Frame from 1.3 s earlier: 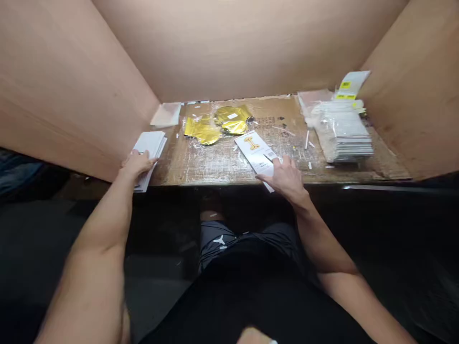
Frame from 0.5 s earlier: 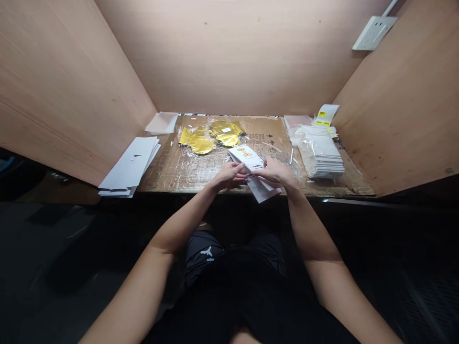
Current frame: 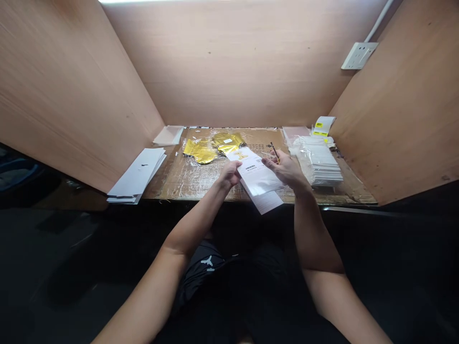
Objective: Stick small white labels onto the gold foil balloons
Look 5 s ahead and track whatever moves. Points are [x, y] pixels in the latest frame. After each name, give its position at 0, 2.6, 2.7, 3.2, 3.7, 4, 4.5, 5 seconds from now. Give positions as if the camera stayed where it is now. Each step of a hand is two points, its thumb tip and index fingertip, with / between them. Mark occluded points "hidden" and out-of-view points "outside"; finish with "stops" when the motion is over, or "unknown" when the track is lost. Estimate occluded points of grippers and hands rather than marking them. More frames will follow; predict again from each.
white card with gold letter I: [255, 171] [201, 170] [196, 163] [203, 179] [214, 208] [218, 214] [211, 207] [205, 209]
thin dark pen-like tool: [275, 153] [228, 144] [221, 142] [233, 151] [221, 204] [221, 207] [217, 213] [222, 214]
right hand: [262, 160]/[267, 159] [211, 161]/[213, 155] [206, 157]/[213, 154] [224, 158]/[227, 161] [228, 207]/[228, 209] [227, 212]/[228, 214] [226, 217]/[226, 219] [230, 218]/[232, 223]

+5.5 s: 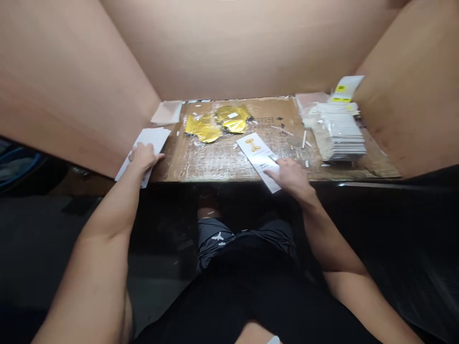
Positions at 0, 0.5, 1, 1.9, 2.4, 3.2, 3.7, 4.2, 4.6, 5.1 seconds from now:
white card with gold letter I: [262, 160] [261, 157] [262, 156] [260, 143] [231, 144] [234, 176] [209, 180] [216, 183] [216, 193] [148, 143]
thin dark pen-like tool: [248, 180] [261, 168] [272, 157] [272, 150] [253, 143] [238, 169] [256, 165] [264, 173] [270, 178] [277, 185]
left hand: [165, 143]/[153, 148] [201, 147]/[192, 146] [253, 164]/[249, 164] [266, 142]/[260, 138] [233, 145]/[226, 139] [230, 174]/[227, 168] [217, 173]/[217, 172] [217, 176]/[223, 176] [219, 187]/[222, 187] [151, 145]/[152, 143]
right hand: [267, 170]/[277, 166] [264, 169]/[276, 159] [263, 169]/[279, 157] [266, 155]/[279, 145] [252, 146]/[252, 148] [245, 170]/[245, 173] [243, 171]/[243, 174] [220, 186]/[227, 190] [226, 184]/[232, 190] [263, 190]/[263, 192]

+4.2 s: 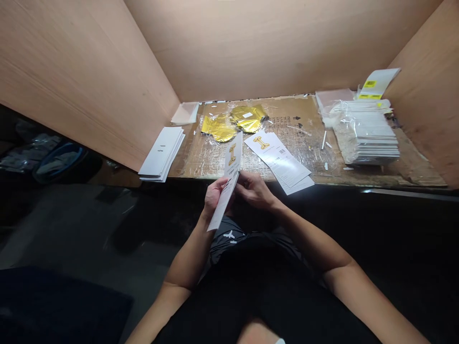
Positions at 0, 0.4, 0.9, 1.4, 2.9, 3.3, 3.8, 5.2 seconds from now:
white card with gold letter I: [228, 181] [232, 190] [173, 142] [161, 153] stops
small stack of white letter I cards: [278, 161] [278, 161] [278, 161] [278, 161] [270, 131] [256, 144] [266, 147] [250, 191]
thin dark pen-like tool: [277, 173] [283, 179] [291, 187] [304, 173] [291, 135] [312, 136] [321, 123] [255, 187]
left hand: [230, 175]/[235, 175] [231, 185]/[234, 185] [170, 143]/[171, 141] [166, 148]/[163, 147] [268, 141]/[257, 130] [261, 148]/[258, 145] unknown
right hand: [233, 184]/[239, 188] [238, 183]/[243, 188] [276, 190]/[275, 192] [292, 174]/[293, 179] [286, 138]/[279, 129] [287, 141]/[274, 142] [287, 132]/[287, 132] [262, 193]/[260, 194]

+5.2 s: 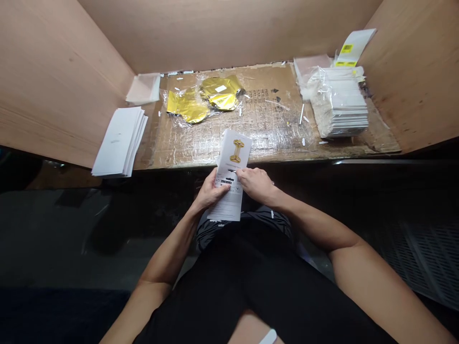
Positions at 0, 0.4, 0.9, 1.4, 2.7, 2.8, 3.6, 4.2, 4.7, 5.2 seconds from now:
small stack of white letter I cards: [230, 176] [217, 176] [173, 143] [143, 137] [115, 139] stops
thin dark pen-like tool: [235, 172] [245, 175] [254, 174] hidden hidden hidden hidden hidden hidden hidden
gold foil balloon bundle: [220, 93] [220, 93] [220, 93] [220, 93] [220, 93] [220, 93] [220, 93] [220, 93] [216, 91] [237, 135]
left hand: [232, 186]/[229, 171] [207, 185]/[203, 173] [152, 176]/[148, 163] [83, 189]/[67, 187] [207, 145]/[203, 144] [206, 143]/[204, 143] unknown
right hand: [241, 178]/[240, 179] [250, 180]/[253, 187] [242, 179]/[240, 189] [116, 139]/[132, 140] unknown

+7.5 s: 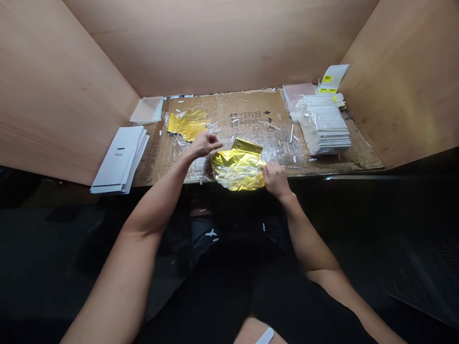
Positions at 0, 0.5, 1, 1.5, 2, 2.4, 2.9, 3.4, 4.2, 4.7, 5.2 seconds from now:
gold foil balloon bundle: [238, 166] [238, 163] [239, 164] [238, 163] [237, 164] [239, 162] [243, 166] [244, 168] [241, 169] [244, 172] [244, 177]
left hand: [223, 146]/[218, 147] [219, 143]/[209, 152] [217, 153]/[211, 159] [230, 178]/[229, 171] [232, 175]/[230, 176] [239, 159]/[236, 159] [240, 161]/[239, 163] [240, 159]/[238, 163] [262, 163]/[253, 166] [264, 165]/[257, 171] [234, 155]/[231, 156]
right hand: [261, 167]/[262, 174] [236, 164]/[243, 167] [245, 156]/[254, 165] [238, 172]/[241, 176] [280, 169]/[279, 164] [265, 157]/[266, 163] [273, 166]/[283, 156] [298, 166]/[295, 169] [272, 181]/[272, 187] [259, 184]/[261, 184] [252, 182]/[253, 184]

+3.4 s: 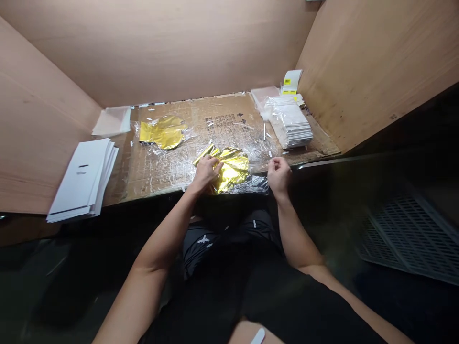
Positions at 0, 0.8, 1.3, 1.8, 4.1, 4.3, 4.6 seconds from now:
gold foil balloon bundle: [225, 169] [222, 171] [225, 173] [226, 177] [232, 145] stops
gold foil balloon bundle: [162, 132] [162, 132] [162, 132] [162, 132] [173, 145] [185, 155] [185, 152]
left hand: [220, 162]/[219, 166] [241, 162]/[233, 166] [243, 163]/[238, 170] [214, 158]/[211, 160] unknown
right hand: [273, 161]/[271, 164] [252, 177]/[253, 183] [241, 182]/[244, 182] [234, 181]/[235, 183] [186, 150]/[192, 151] [196, 162]/[199, 165] [187, 164]/[183, 165]

